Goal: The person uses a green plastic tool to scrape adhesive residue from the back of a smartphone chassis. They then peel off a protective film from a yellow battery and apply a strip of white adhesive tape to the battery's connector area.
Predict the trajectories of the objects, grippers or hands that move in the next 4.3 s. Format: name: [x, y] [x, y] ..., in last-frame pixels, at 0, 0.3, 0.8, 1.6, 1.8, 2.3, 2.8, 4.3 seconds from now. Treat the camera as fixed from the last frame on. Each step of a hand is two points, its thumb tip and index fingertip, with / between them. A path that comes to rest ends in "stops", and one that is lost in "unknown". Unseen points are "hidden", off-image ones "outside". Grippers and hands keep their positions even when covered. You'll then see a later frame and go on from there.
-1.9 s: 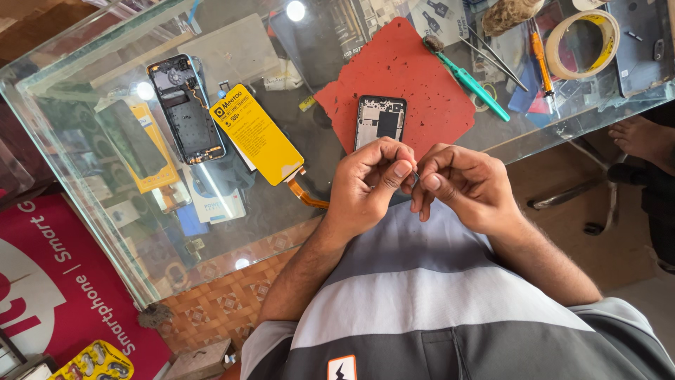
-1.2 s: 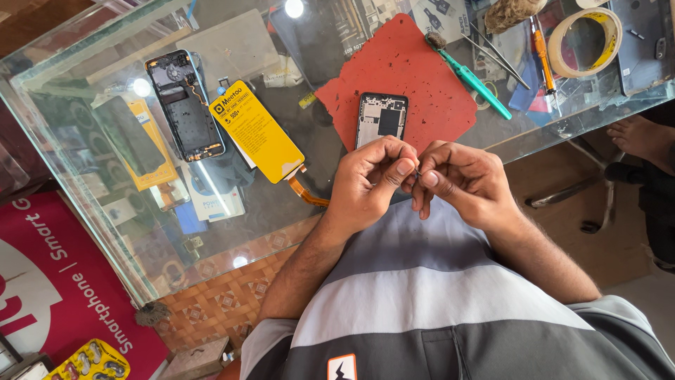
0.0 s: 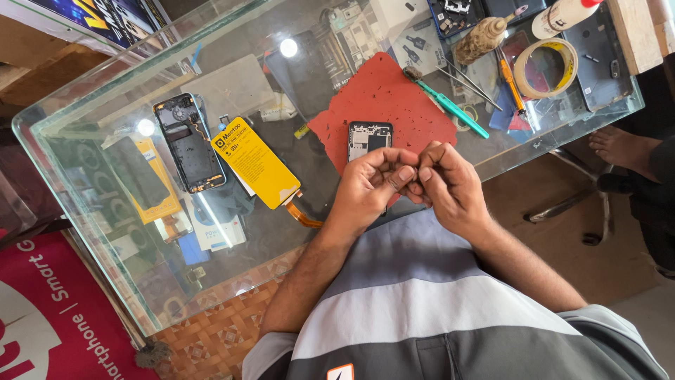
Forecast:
phone chassis with silver plate: [369, 150] [369, 150] [369, 150] [369, 150] [369, 150] [369, 150] [369, 150] [372, 168]
yellow T-7000 glue tube: hidden hidden hidden hidden hidden [423, 235] [405, 203] [415, 142]
left hand: [409, 169]/[415, 161] [410, 177]/[419, 172] [419, 141]/[413, 137] [346, 152]/[341, 134] [333, 158]/[328, 140] [392, 217]/[397, 201] [369, 200]/[366, 202] [389, 161]/[379, 161]
right hand: [426, 167]/[428, 176] [471, 142]/[468, 152] [506, 97]/[535, 72] [620, 12]/outside [601, 27]/[600, 2] [408, 175]/[371, 185] [403, 208]/[386, 193] [411, 142]/[408, 127]

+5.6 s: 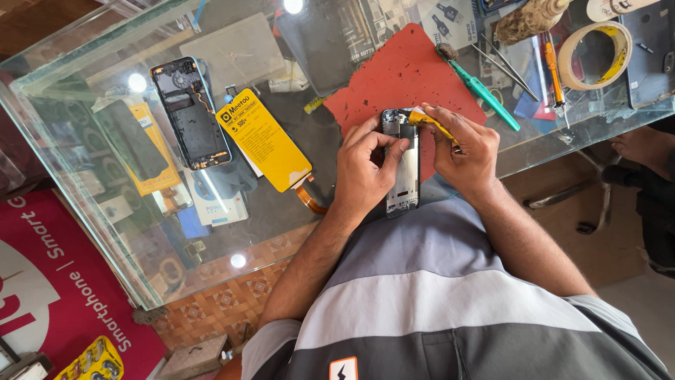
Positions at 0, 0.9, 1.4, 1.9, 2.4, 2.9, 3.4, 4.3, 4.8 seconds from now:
yellow T-7000 glue tube: [431, 125] [430, 123] [447, 121] [443, 125] [442, 125] [449, 123] [515, 70] [519, 93] [519, 93]
tiny dark phone part: hidden hidden hidden hidden hidden hidden hidden [425, 147] [438, 163]
left hand: [406, 144]/[395, 146] [407, 144]/[395, 146] [406, 144]/[395, 145] [406, 143]/[394, 144] [406, 143]/[394, 146] [404, 141]/[392, 144] [347, 113]/[345, 105] [425, 150]/[423, 145] [416, 171]/[423, 166]
right hand: [434, 124]/[429, 106] [438, 127]/[429, 105] [446, 122]/[441, 103] [443, 124]/[437, 106] [442, 125]/[437, 106] [451, 122]/[446, 103] [478, 115]/[474, 94] [429, 155]/[441, 146] [462, 165]/[475, 152]

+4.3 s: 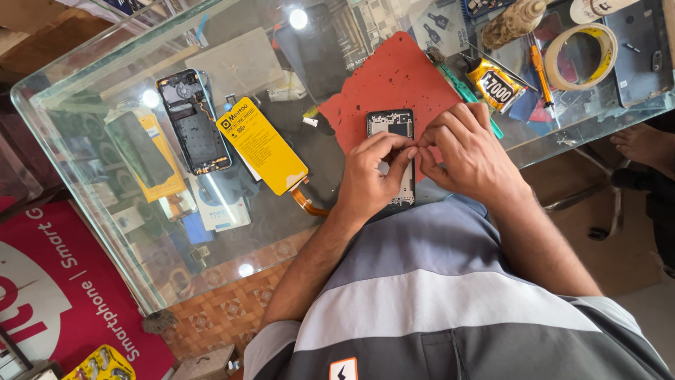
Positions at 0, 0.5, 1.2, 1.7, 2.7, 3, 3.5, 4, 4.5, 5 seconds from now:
tiny dark phone part: [417, 146] [425, 158] [450, 194] [445, 189] [438, 180] [437, 184] [431, 174] [431, 179] [429, 177] [418, 142]
left hand: [415, 148]/[414, 143] [402, 165]/[409, 160] [440, 209]/[431, 193] [437, 202]/[425, 191] [428, 200]/[437, 196] [431, 211]/[435, 212] [420, 184]/[426, 184] [416, 186]/[416, 183] [415, 182]/[411, 182] [375, 129]/[358, 103]
right hand: [421, 153]/[432, 144] [446, 158]/[457, 145] [466, 196]/[479, 180] [459, 194]/[472, 173] [439, 179]/[455, 181] [429, 197]/[445, 186] [428, 173]/[444, 167] [441, 172]/[451, 168] [435, 168]/[447, 168] [429, 136]/[434, 134]

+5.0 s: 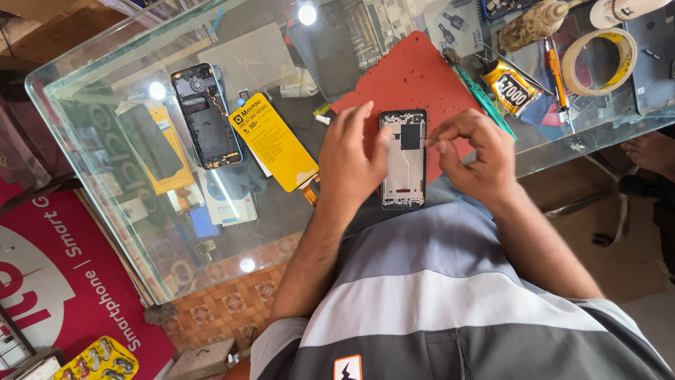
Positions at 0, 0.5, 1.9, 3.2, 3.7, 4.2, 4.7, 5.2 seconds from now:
phone chassis with silver plate: [403, 158] [416, 162] [435, 231] [440, 232] [442, 230] [433, 219] [400, 155] [411, 144]
yellow T-7000 glue tube: [510, 88] [510, 88] [510, 88] [510, 88] [510, 88] [510, 88] [515, 87] [523, 81]
tiny dark phone part: [430, 145] [437, 133] [451, 181] hidden hidden hidden hidden hidden
left hand: [387, 131]/[371, 104] [414, 134]/[399, 111] [435, 191]/[441, 172] [437, 191]/[441, 180] [432, 187]/[438, 176] [424, 191]/[422, 149] [396, 141]/[368, 110] [397, 129]/[377, 109]
right hand: [442, 139]/[447, 138] [443, 134]/[448, 130] [457, 173]/[466, 176] [460, 190]/[474, 173] [497, 191]/[476, 172] [467, 158]/[466, 154] [504, 110]/[520, 94] [529, 89]/[544, 82]

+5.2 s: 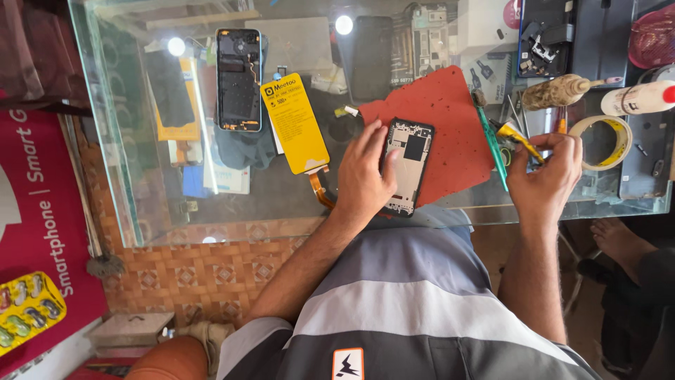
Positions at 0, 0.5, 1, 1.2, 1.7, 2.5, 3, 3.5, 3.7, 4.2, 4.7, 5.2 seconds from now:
phone chassis with silver plate: [405, 168] [388, 163] [388, 163] [388, 163] [377, 160] [337, 120] stops
yellow phone screen with flex cable: [294, 123] [294, 123] [271, 124] [269, 124] [238, 133] [349, 163] [395, 207] [397, 208] [396, 210] [399, 206] [406, 213] [405, 218]
yellow T-7000 glue tube: [520, 141] [488, 129] [471, 110] [477, 118] stops
left hand: [396, 151]/[383, 126] [365, 165]/[358, 172] [304, 139]/[237, 123] [296, 136]/[248, 117] [253, 147]/[217, 126] [370, 188]/[365, 172] [383, 155]/[391, 130] [386, 144]/[404, 145] [387, 144]/[405, 146] [363, 137]/[413, 139] [384, 147]/[425, 156] [409, 165]/[430, 161]
right hand: [524, 150]/[538, 148] [493, 127]/[504, 107] [452, 151]/[472, 120] [419, 168]/[433, 139] [353, 184]/[412, 126] [407, 140]/[401, 116] [395, 161]/[395, 165] [404, 151]/[400, 138] [403, 154]/[401, 147] [453, 132]/[484, 92] [418, 179]/[422, 167] [418, 188]/[418, 180]

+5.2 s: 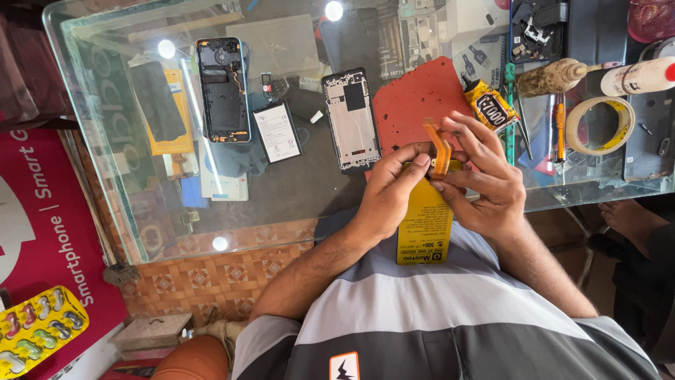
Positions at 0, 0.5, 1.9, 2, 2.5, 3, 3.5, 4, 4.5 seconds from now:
yellow phone screen with flex cable: [426, 211] [424, 213] [430, 220] [430, 220] [402, 174] [414, 128] [395, 118] stops
red work mat: [424, 118] [424, 118] [424, 118] [424, 118] [424, 118] [424, 118] [426, 128] [410, 122] [410, 122]
small white tape roll: hidden hidden hidden hidden [496, 152] [496, 152] [494, 176] [492, 200] [451, 212]
left hand: [425, 158]/[445, 152] [430, 171]/[440, 152] [441, 200]/[459, 156] [439, 202]/[457, 157] [404, 159]/[401, 133] [437, 136]/[414, 81] [449, 179]/[443, 115] [465, 281]/[477, 258] [443, 225]/[448, 204]
right hand: [436, 181]/[435, 172] [451, 225]/[436, 208] [437, 174]/[448, 166] [445, 177]/[449, 165] [533, 170]/[526, 160] [490, 203]/[498, 197] [480, 165]/[493, 149] [488, 219]/[491, 206] [468, 222]/[482, 196]

